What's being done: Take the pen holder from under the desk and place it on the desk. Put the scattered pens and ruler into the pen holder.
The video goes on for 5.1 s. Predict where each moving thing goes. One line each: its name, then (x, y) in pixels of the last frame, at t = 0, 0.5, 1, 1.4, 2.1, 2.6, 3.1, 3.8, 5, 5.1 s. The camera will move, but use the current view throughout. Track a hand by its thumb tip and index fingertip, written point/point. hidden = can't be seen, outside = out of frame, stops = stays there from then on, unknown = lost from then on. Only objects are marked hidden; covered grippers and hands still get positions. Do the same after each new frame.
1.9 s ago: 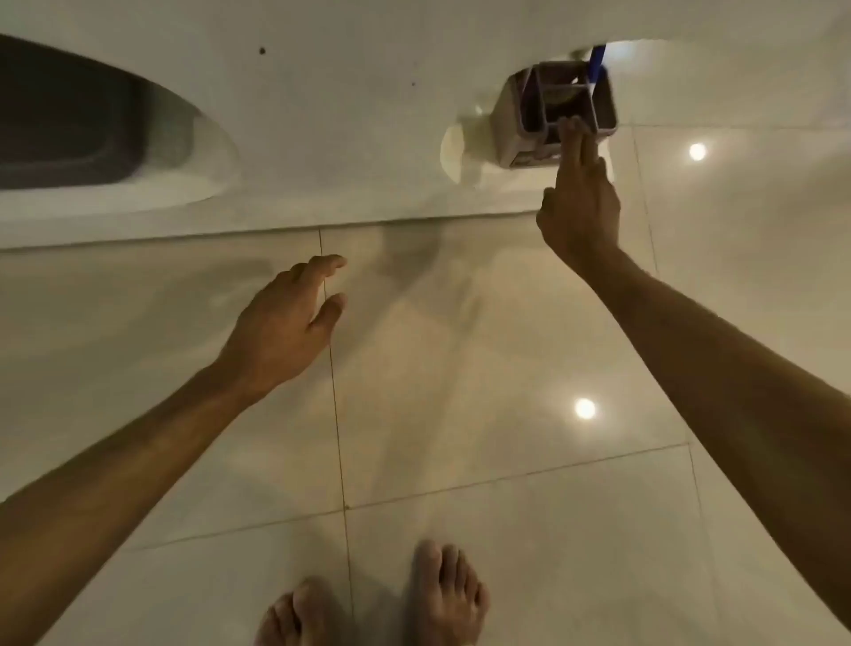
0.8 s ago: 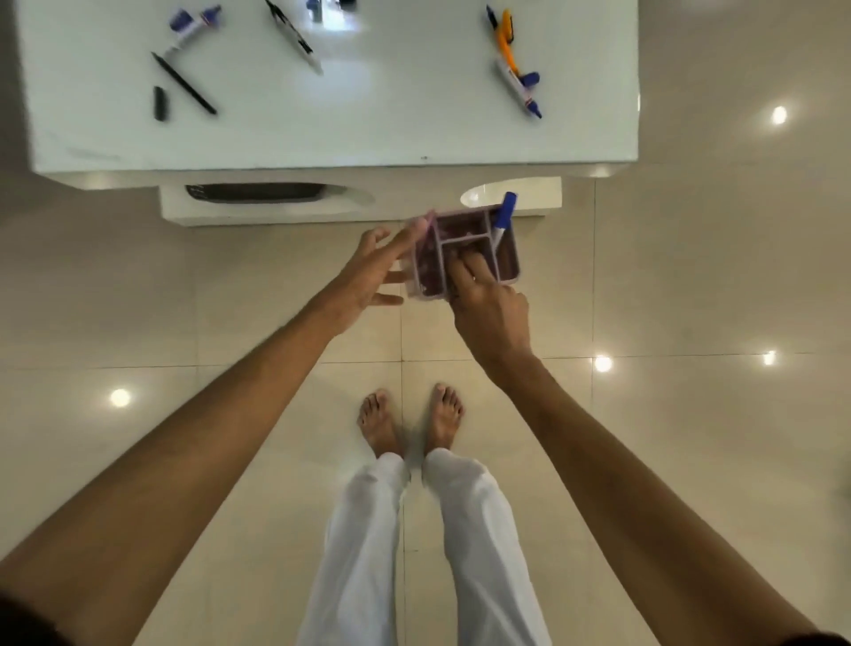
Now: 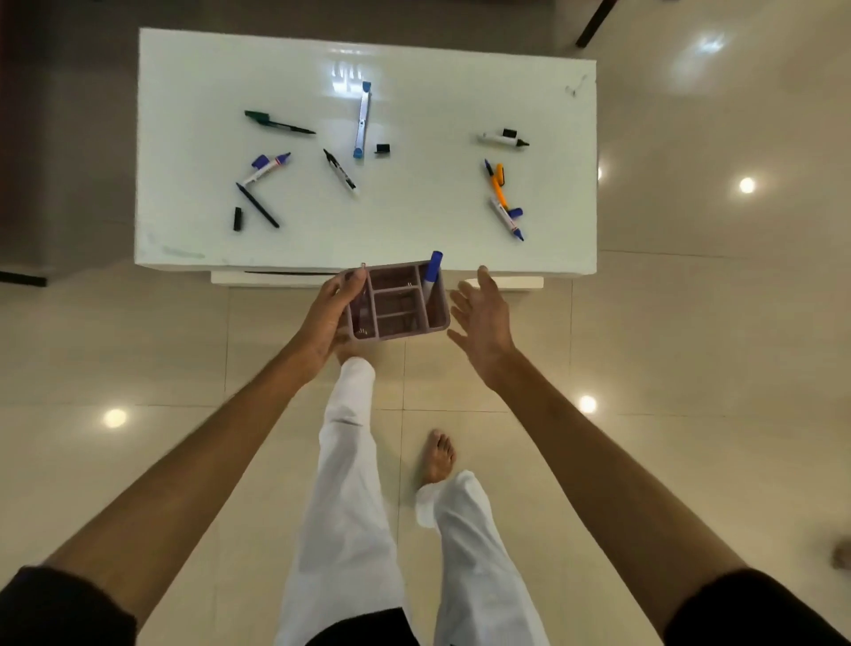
mauve pen holder: (398, 301) (375, 207) (398, 211) stops
white marker with black tip: (342, 172) (342, 172) (342, 172) (342, 172) (342, 172) (356, 169) (373, 176) (434, 143) (421, 178) (415, 185)
left hand: (367, 264)/(378, 276) (324, 173)/(363, 196) (353, 190)/(376, 205) (335, 190)/(353, 208) (281, 196)/(295, 205) (302, 172)/(315, 182) (300, 149)/(314, 160) (343, 149)/(346, 153) (384, 157)/(387, 154) (385, 162)/(387, 156)
right hand: (471, 266)/(438, 282) (430, 186)/(391, 194) (460, 195)/(447, 217) (442, 192)/(440, 200) (342, 166)/(356, 164) (368, 176)/(379, 158) (384, 179)/(371, 153) (431, 129)/(433, 126) (416, 162)/(414, 158) (409, 170)/(407, 166)

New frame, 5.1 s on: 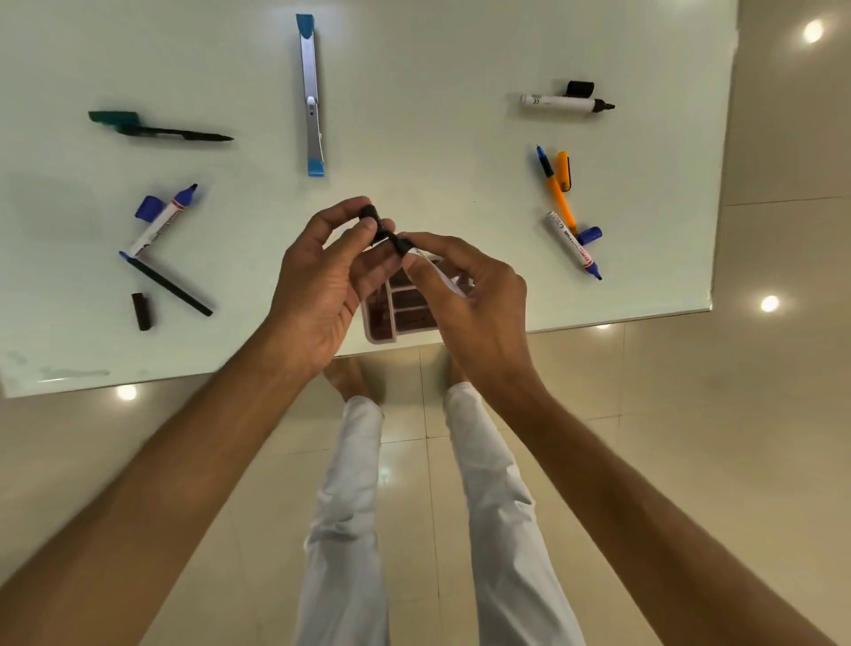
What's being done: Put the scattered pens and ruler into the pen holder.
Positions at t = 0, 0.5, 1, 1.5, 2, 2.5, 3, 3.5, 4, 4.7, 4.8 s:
white marker with black tip: (432, 266) (409, 296) (409, 296) (393, 308) (374, 329) (397, 296) (419, 262) (430, 272) stops
black marker cap: (372, 221) (337, 260) (332, 298) (327, 290) (330, 321) (369, 294) (435, 257) (448, 271) stops
orange pen with blue tip: (557, 189) (557, 189) (557, 189) (557, 189) (557, 189) (557, 189) (557, 189) (557, 189) (557, 189) (547, 105) (514, 110)
orange pen cap: (564, 170) (564, 170) (564, 170) (564, 170) (564, 170) (564, 170) (564, 170) (564, 170) (564, 170) (537, 112) (496, 113)
left hand: (369, 230)/(370, 210) (341, 270)/(333, 257) (328, 272)/(338, 277) (308, 270)/(315, 280) (298, 304)/(325, 319) (276, 281)/(318, 295) (221, 255)/(267, 266) (290, 220)/(328, 243) (369, 183)/(403, 209) (365, 180)/(391, 202) (401, 180)/(411, 176)
right hand: (420, 256)/(415, 238) (392, 295)/(389, 272) (390, 294)/(392, 274) (366, 304)/(364, 280) (339, 319)/(352, 319) (388, 294)/(399, 304) (409, 265)/(424, 252) (543, 280)/(540, 267) (573, 190)/(594, 172) (535, 128)/(527, 136) (504, 123)/(488, 144)

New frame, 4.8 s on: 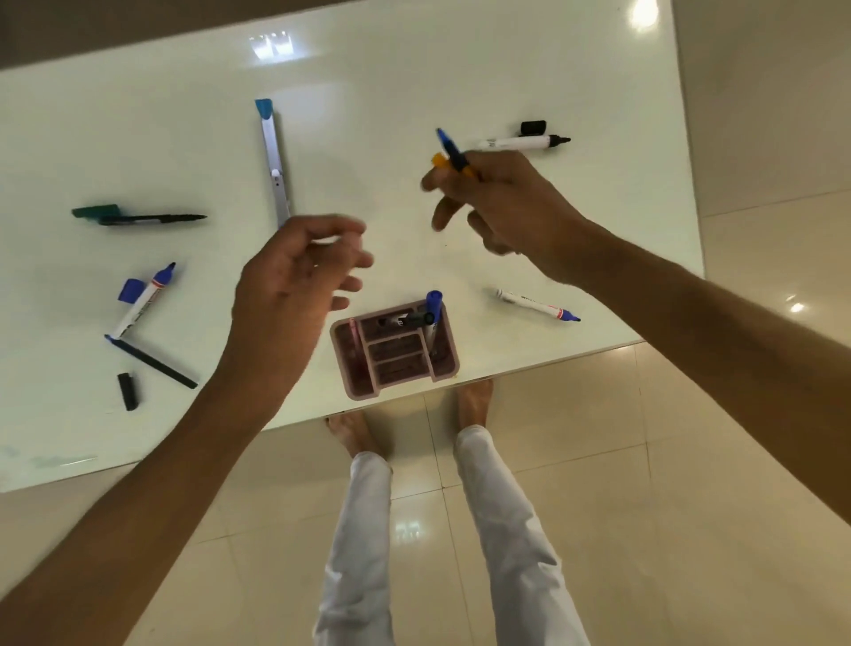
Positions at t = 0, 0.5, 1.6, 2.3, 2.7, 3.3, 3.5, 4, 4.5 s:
orange pen with blue tip: (457, 157) (418, 258) (364, 356) (371, 421) (341, 429) (333, 355) (347, 359) stops
orange pen cap: (440, 162) (399, 281) (254, 365) (338, 420) (294, 406) (311, 339) (332, 341) stops
left hand: (344, 239)/(357, 233) (405, 324)/(390, 260) (299, 354)/(299, 356) (344, 375)/(330, 423) (310, 366)/(290, 411) (336, 321)/(312, 340) (345, 335)/(319, 327) (302, 436)/(292, 436) (314, 449)/(313, 443)
right hand: (448, 171)/(438, 192) (395, 276)/(388, 298) (378, 373)/(351, 349) (333, 429)/(350, 442) (318, 452)/(342, 409) (452, 386)/(459, 375) (450, 400)/(453, 391) (459, 480)/(454, 482) (383, 425)/(396, 417)

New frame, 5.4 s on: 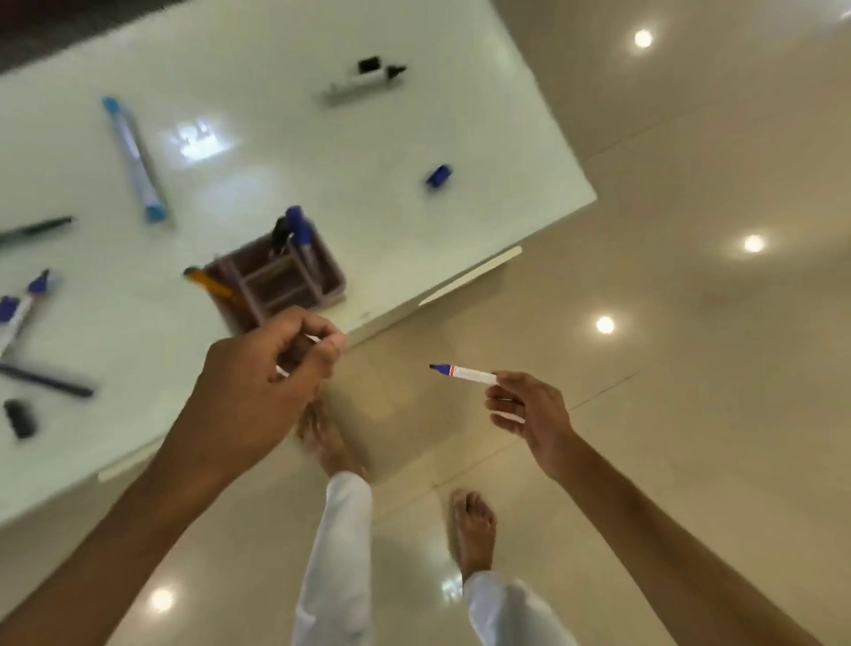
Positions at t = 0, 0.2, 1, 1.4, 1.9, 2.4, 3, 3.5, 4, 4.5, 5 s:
white marker with blue tip: (468, 374) (541, 309) (549, 217) (436, 162) (257, 217) (172, 308) (318, 237) (297, 238) stops
blue marker cap: (439, 176) (439, 176) (456, 160) (377, 157) (203, 212) (120, 291) (329, 220) (294, 228) stops
black pen with blue tip: (47, 381) (47, 381) (47, 381) (47, 381) (47, 381) (47, 381) (47, 381) (47, 381) (47, 381) (24, 390) (91, 389)
slim black pen cap: (19, 418) (19, 418) (19, 418) (19, 418) (19, 418) (19, 418) (19, 418) (19, 418) (19, 418) (14, 415) (8, 405)
left hand: (336, 342)/(333, 349) (433, 223)/(427, 226) (463, 148)/(456, 153) (371, 138)/(376, 142) (203, 173)/(211, 220) (108, 222)/(137, 274) outside/(27, 275) outside/(9, 329) outside outside (25, 445)/(15, 435)
right hand: (501, 381)/(493, 381) (579, 326)/(561, 326) (587, 244)/(572, 238) (488, 181)/(474, 173) (291, 216)/(284, 237) (145, 322)/(203, 340) (305, 245)/(317, 259) (292, 194)/(270, 192) (54, 315)/(38, 326) (28, 402)/(38, 378) (83, 401)/(92, 396)

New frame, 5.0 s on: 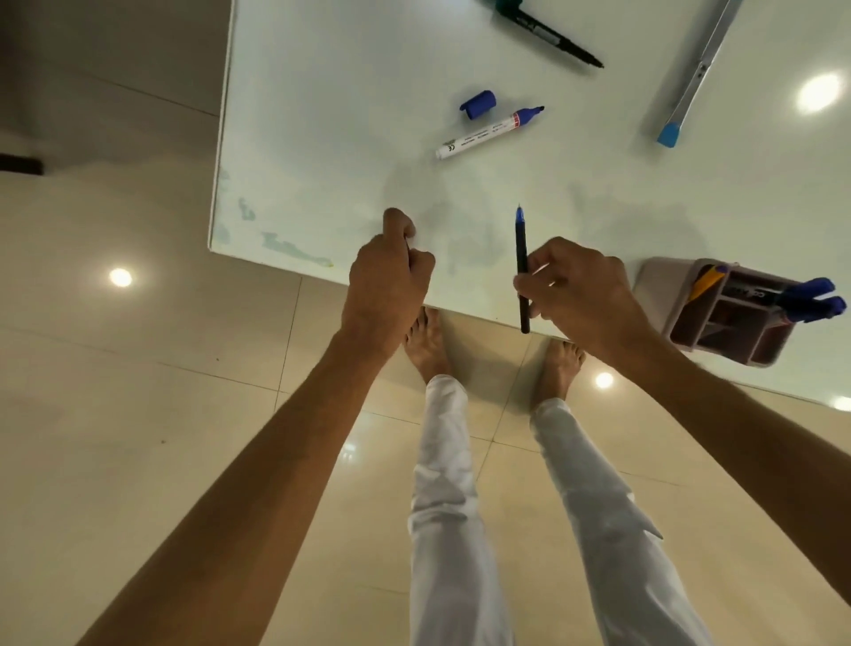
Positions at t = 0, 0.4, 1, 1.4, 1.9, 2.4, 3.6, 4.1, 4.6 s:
black pen with blue tip: (523, 269) (587, 271) (744, 297) (784, 338) (753, 390) (713, 373) (797, 301) (761, 294) hidden
slim black pen cap: (445, 216) (477, 221) (605, 270) (640, 279) (678, 356) (658, 352) (840, 279) (768, 279) hidden
white marker with blue tip: (489, 132) (489, 132) (489, 132) (489, 132) (489, 132) (489, 132) (502, 257) (459, 281) (589, 302)
left hand: (412, 251)/(403, 230) (523, 222)/(524, 233) (633, 260)/(671, 294) (692, 276)/(691, 299) (737, 359)/(719, 371) (654, 343)/(610, 357) (542, 273)/(521, 276) (491, 290)/(477, 296) (641, 305)/(635, 324)
right hand: (520, 280)/(526, 279) (591, 281)/(589, 271) (781, 330)/(762, 315) (839, 362)/(803, 365) (797, 402)/(768, 397) (731, 376)/(711, 377) (797, 292)/(790, 288) (773, 284)/(784, 264) (632, 311)/(597, 258)

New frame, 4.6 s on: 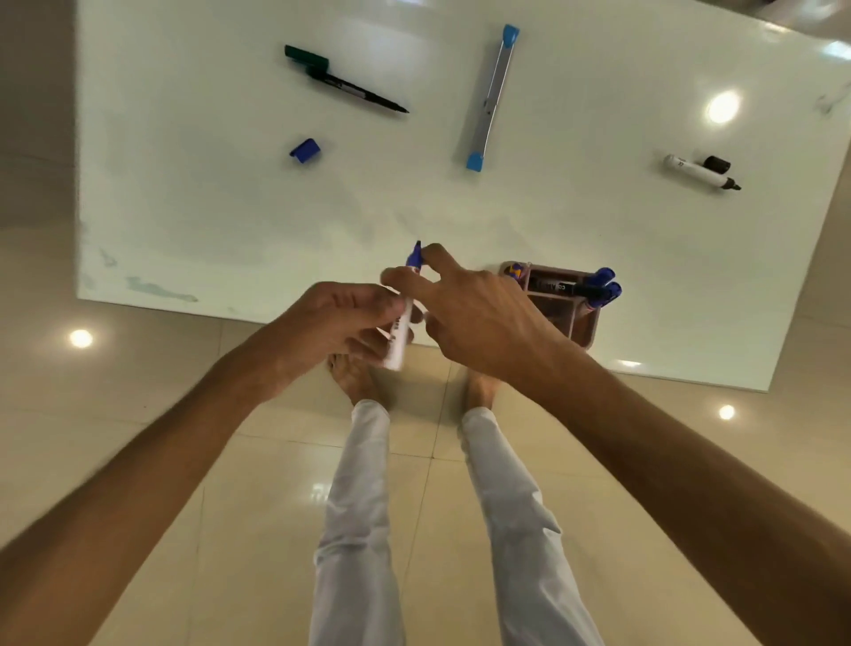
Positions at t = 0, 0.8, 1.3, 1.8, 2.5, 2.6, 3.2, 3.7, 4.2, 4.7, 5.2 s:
white marker with blue tip: (404, 306) (509, 184) (556, 191) (586, 263) (659, 311) (663, 308) (814, 315) (687, 328) hidden hidden hidden
blue marker cap: (304, 151) (304, 151) (414, 159) (494, 231) (571, 265) (578, 260) (802, 297) (660, 311) hidden hidden hidden
dark green pen: (359, 92) (359, 92) (359, 92) (359, 92) (359, 92) (359, 92) (359, 92) (359, 92) (359, 92) (359, 92) (401, 171)
left hand: (401, 302)/(417, 319) (319, 183)/(280, 139) (410, 161)/(410, 168) (484, 231)/(474, 228) (540, 237)/(537, 262) (542, 232)/(545, 253) (492, 221)/(502, 224) (449, 214)/(472, 229) (365, 190)/(384, 200) (202, 130)/(239, 151) (224, 82)/(232, 100)
right hand: (431, 310)/(387, 267) (486, 179)/(487, 195) (535, 199)/(522, 198) (549, 262)/(546, 261) (588, 321)/(587, 292) (595, 312)/(591, 287) (745, 294)/(736, 297) (636, 321)/(641, 305) (609, 273)/(599, 264) (352, 99)/(370, 71) (431, 183)/(438, 174)

